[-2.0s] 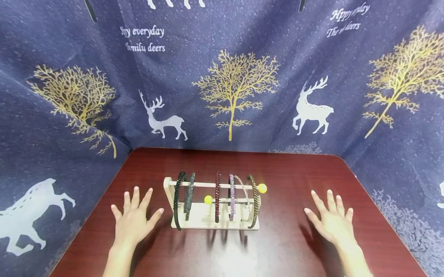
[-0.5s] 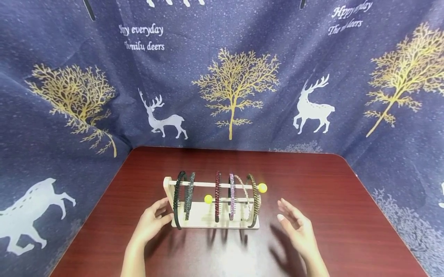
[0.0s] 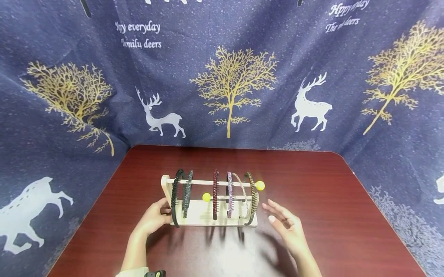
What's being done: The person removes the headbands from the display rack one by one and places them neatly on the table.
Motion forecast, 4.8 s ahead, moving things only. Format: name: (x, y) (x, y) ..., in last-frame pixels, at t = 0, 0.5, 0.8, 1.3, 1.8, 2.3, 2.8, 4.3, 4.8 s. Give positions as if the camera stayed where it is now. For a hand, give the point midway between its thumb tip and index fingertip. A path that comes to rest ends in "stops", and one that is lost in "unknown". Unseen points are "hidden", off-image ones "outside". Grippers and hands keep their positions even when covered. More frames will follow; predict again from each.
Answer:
gold-brown beaded headband: (253, 196) (253, 196) (253, 196) (258, 187) (266, 182) (283, 179) (286, 169) (264, 168) (262, 170)
right hand: (270, 211) (259, 211) (252, 217) (256, 211) (263, 206) (281, 196) (278, 188) (260, 181) (258, 180)

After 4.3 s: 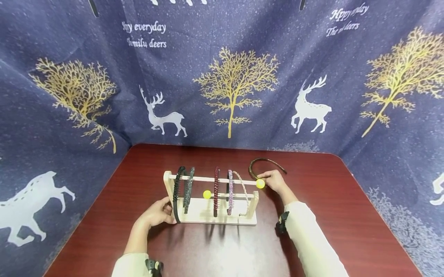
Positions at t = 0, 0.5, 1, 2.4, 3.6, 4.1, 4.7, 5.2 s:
thin pale pink headband: (242, 192) (242, 192) (242, 192) (242, 192) (252, 174) (274, 171) (293, 173) (304, 171)
right hand: (260, 181) (258, 179) (264, 181) (252, 203) (258, 200) (280, 192) (296, 189) (304, 181)

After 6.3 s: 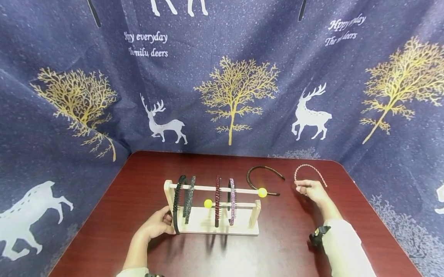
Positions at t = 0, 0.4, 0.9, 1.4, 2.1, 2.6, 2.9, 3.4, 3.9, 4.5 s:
thin pale pink headband: (309, 176) (306, 180) (301, 180) stops
right hand: (297, 186) (294, 189) (288, 188) (290, 189) (290, 182) (279, 188) (277, 192) (268, 204) (247, 213) (234, 215)

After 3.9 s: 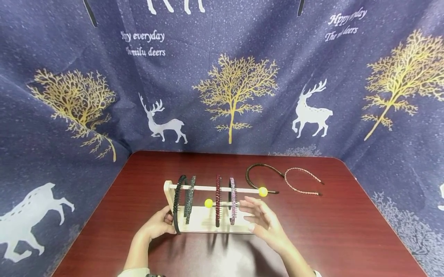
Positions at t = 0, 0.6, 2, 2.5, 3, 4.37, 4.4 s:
lilac sparkly headband: (233, 201) (233, 200) (268, 187) (288, 183) (310, 180) (341, 185) (342, 185)
right hand: (247, 212) (234, 215) (271, 203) (291, 199) (307, 192) (331, 192) (332, 191)

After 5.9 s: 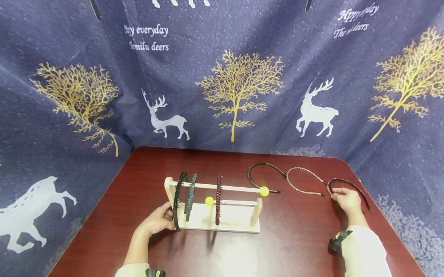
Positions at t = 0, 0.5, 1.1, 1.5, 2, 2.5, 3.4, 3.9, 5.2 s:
dark red beaded headband: (219, 199) (219, 199) (219, 199) (219, 199) (219, 199) (219, 199) (219, 199) (219, 199) (232, 188)
right hand: (334, 194) (330, 192) (326, 192) (316, 198) (297, 210) (280, 214) (240, 215) (224, 218) (229, 216)

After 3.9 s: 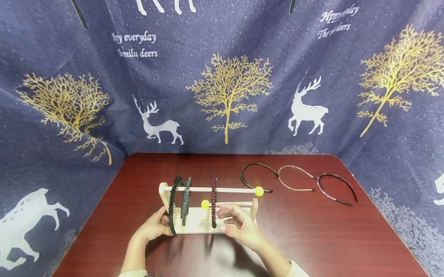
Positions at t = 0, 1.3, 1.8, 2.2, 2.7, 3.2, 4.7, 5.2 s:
dark red beaded headband: (214, 202) (227, 189) (250, 184) (271, 181) (294, 185) (297, 194) (279, 208) (278, 207)
right hand: (220, 219) (224, 217) (243, 209) (263, 206) (284, 209) (290, 215) (277, 228) (276, 225)

